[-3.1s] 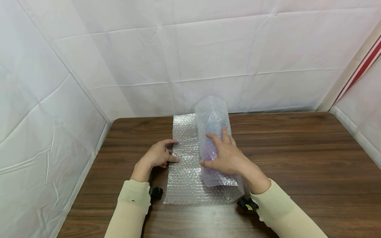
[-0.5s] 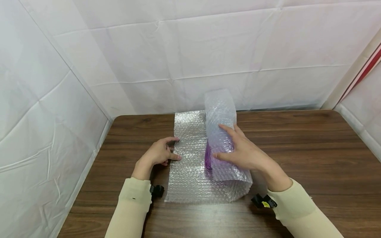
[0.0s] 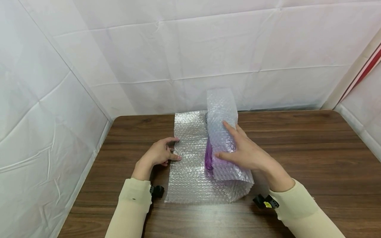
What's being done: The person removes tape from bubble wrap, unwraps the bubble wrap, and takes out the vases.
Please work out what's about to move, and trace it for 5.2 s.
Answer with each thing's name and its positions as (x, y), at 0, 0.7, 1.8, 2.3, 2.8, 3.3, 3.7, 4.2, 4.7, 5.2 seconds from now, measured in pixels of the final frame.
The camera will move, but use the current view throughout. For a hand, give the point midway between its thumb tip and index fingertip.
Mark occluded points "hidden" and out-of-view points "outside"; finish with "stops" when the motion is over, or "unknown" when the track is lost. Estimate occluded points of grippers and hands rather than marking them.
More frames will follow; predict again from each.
right hand: (220, 136) (227, 134) (232, 133) (233, 134) (234, 135) (234, 138) (236, 139) (238, 140) (241, 141) (244, 139)

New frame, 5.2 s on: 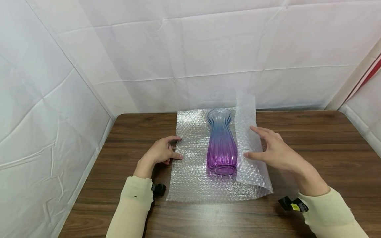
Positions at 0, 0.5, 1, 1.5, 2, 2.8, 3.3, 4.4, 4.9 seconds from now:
clear bubble wrap sheet: (218, 152) (219, 152) (219, 153) (220, 153) (220, 153) (221, 153) (223, 152) (225, 153) (226, 153)
right hand: (247, 139) (249, 136) (251, 135) (252, 130) (252, 132) (254, 134) (257, 134) (263, 135) (264, 136)

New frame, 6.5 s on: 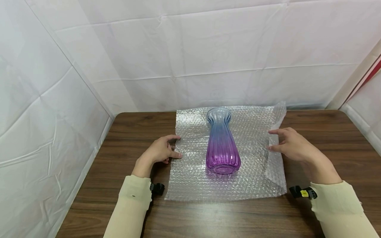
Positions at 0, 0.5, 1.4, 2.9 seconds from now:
right hand: (266, 139) (268, 140) (273, 142) (283, 145)

